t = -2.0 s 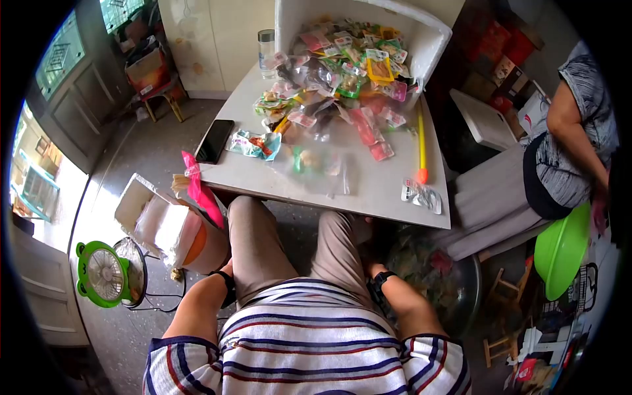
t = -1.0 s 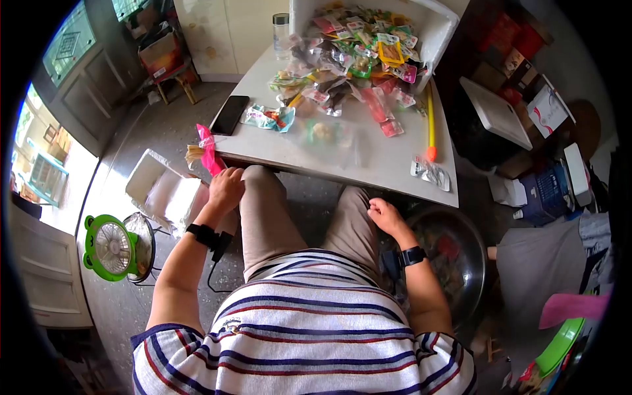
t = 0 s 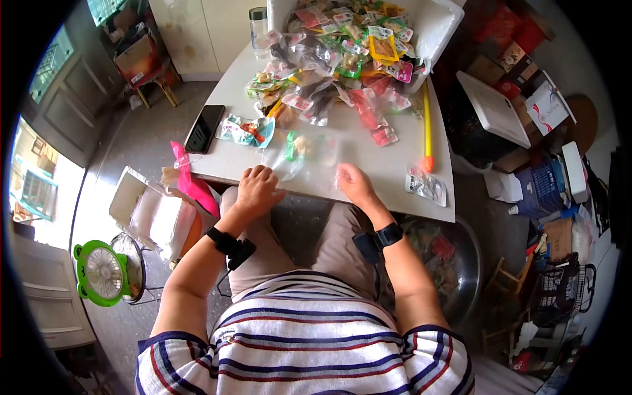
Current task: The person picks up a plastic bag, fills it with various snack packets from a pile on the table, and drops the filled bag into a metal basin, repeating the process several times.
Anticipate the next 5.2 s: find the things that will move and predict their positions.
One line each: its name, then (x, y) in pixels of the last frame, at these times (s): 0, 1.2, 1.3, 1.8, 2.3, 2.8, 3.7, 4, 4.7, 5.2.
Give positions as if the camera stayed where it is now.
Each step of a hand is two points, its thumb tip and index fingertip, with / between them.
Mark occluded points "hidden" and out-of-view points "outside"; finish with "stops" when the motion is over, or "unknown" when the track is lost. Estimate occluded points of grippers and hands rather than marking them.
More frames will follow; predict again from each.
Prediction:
clear plastic bag with green snack packet: (304, 156) (304, 153) (304, 153) (304, 153) (304, 153) (303, 155) (310, 155) (306, 159) (307, 160) (301, 137)
green snack packet: (351, 63) (352, 83) (357, 93) (344, 175) (362, 191) (375, 170) (327, 162) (311, 164) (297, 168) hidden
left hand: (282, 194)/(277, 177) (310, 181)/(309, 160) (310, 181)/(309, 160) (341, 195)/(344, 172) (354, 197)/(352, 189) (341, 174)/(335, 172) (334, 181)/(330, 182) (328, 187)/(325, 188) (316, 202)/(319, 195) (282, 140)/(281, 139)
right hand: (339, 175)/(340, 168) (365, 80)/(364, 80) (375, 94)/(373, 92) (363, 186)/(357, 180) (383, 199)/(378, 189) (387, 179)/(387, 172) (346, 167)/(342, 164) (336, 169)/(332, 172) (346, 161)/(350, 151) (326, 111)/(325, 110)

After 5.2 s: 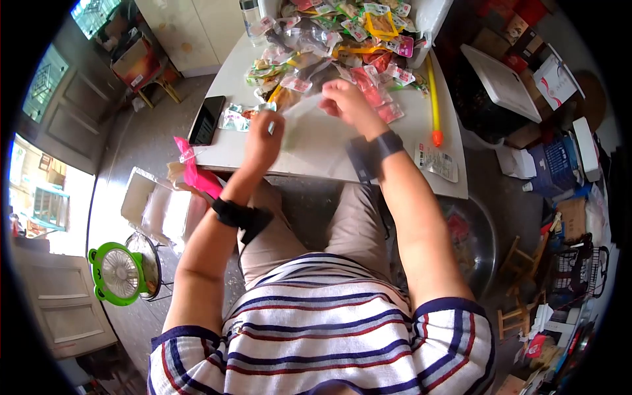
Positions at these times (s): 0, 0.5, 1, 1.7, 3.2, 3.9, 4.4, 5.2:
clear plastic bag with green snack packet: (301, 118) (316, 108) (420, 234) (435, 241) hidden hidden hidden hidden
clear plastic bag: (308, 143) (308, 143) (308, 143) (308, 143) (308, 143) (297, 142) (290, 139) (276, 135)
teal and white snack packet: (238, 118) (238, 118) (238, 118) (238, 118) (246, 116) (316, 128) (316, 130) (428, 129)
left hand: (281, 123)/(280, 122) (286, 95)/(292, 91) (349, 180)/(355, 163) (331, 166)/(330, 148) (267, 132)/(263, 125) (323, 152)/(324, 144) (320, 160)/(329, 145) (288, 164)/(282, 153)
right hand: (325, 90)/(324, 90) (362, 108)/(369, 95) (427, 235)/(428, 235) (446, 249)/(446, 249) (317, 165)/(319, 157) (336, 136)/(326, 135) (335, 141)/(329, 135) (431, 134)/(435, 125)

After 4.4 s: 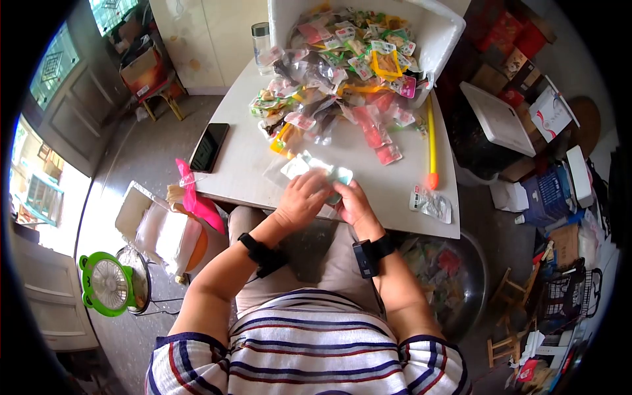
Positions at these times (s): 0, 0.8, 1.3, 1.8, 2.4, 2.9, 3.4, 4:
clear plastic bag: (291, 178) (278, 172) stops
teal and white snack packet: (318, 172) (425, 173) (417, 178) stops
red snack packet: (370, 125) (370, 125) (370, 125) (368, 119) (349, 178) (353, 176) (356, 189) (351, 196)
left hand: (320, 201)/(329, 188) (288, 202)/(282, 190) (298, 194)/(292, 177) (310, 198)/(305, 182) (309, 200)/(305, 184) (309, 200)/(306, 184) (320, 188)/(310, 183) (315, 189)/(308, 187)
right hand: (336, 183)/(330, 176) (427, 177)/(432, 168) (436, 183)/(440, 180) (370, 137)/(384, 127) (366, 162)/(380, 158) (369, 150)/(370, 147) (382, 187)/(385, 175) (375, 203)/(378, 191)

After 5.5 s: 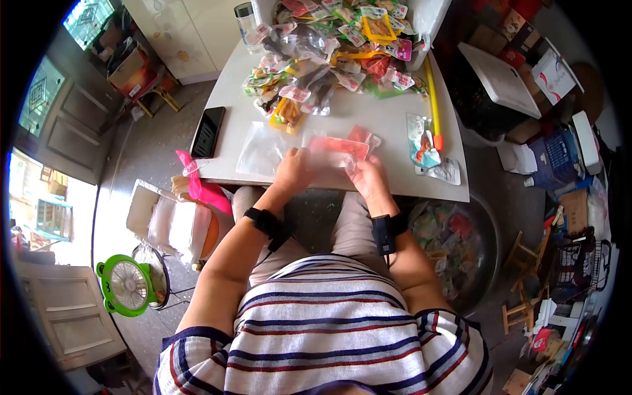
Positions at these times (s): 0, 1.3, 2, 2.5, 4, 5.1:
red snack packet: (337, 153) (298, 143) (288, 143) stops
red snack packet: (361, 137) (361, 137) (343, 155) (352, 154) (282, 156) (269, 165)
left hand: (313, 165)/(307, 157) (307, 174)/(306, 171) (307, 174)/(304, 171) (305, 179)/(304, 178) (308, 181)/(307, 177) (313, 193)/(307, 164)
right hand: (357, 163)/(357, 148) (317, 162)/(315, 154) (367, 167)/(378, 158) (371, 166)/(374, 167) (309, 166)/(303, 166) (358, 121)/(358, 120)

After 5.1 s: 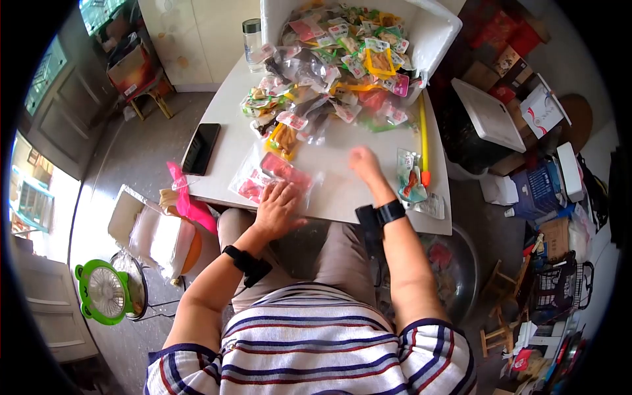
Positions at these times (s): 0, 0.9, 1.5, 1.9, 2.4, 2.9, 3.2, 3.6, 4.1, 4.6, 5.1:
clear plastic bag: (272, 178) (272, 178) (270, 183) (269, 188) (269, 188) (274, 187) (273, 186) (277, 185) (276, 185) (274, 188) (293, 188)
red snack packet: (373, 101) (374, 98) (354, 172) (322, 222) (339, 213) (344, 211) (330, 212) (302, 190) (292, 185) hidden hidden
left hand: (303, 222)/(300, 193) (306, 220)/(299, 193) (316, 215)/(312, 200) (319, 213)/(329, 208) (328, 219)/(328, 215) (306, 205)/(302, 202) (307, 207)/(304, 206) (308, 215)/(307, 208) (307, 217)/(307, 209) (296, 221)/(301, 208) (282, 184)/(285, 177)
right hand: (351, 153)/(352, 152) (375, 109)/(376, 110) (378, 185)/(376, 183) (357, 232)/(355, 225) (364, 223)/(361, 213) (365, 220)/(361, 214) (349, 215)/(345, 210) (324, 197)/(321, 196) (318, 196)/(317, 193) (329, 192)/(329, 181) (334, 181)/(334, 179)

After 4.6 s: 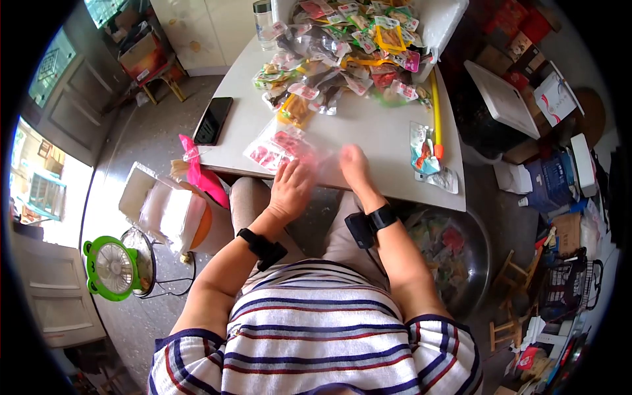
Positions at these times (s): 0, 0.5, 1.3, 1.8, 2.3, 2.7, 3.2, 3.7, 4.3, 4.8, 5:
clear plastic bag: (283, 150) (302, 145) (343, 199) (345, 203) (420, 205) (447, 231) (438, 275) (412, 293) (417, 295) (457, 298) (451, 290)
left hand: (306, 186)/(311, 173) (290, 142)/(294, 135) (335, 179)/(342, 182) (327, 190)/(333, 183) (262, 199)/(262, 192) stops
right hand: (341, 159)/(340, 149) (344, 143)/(344, 141) (367, 204)/(372, 192) (372, 210)/(372, 207) (440, 206)/(437, 207) (471, 240)/(468, 241) (450, 279)/(449, 280) (423, 299)/(423, 298) (429, 301)/(430, 300) (452, 311)/(455, 311) (433, 312)/(436, 312)

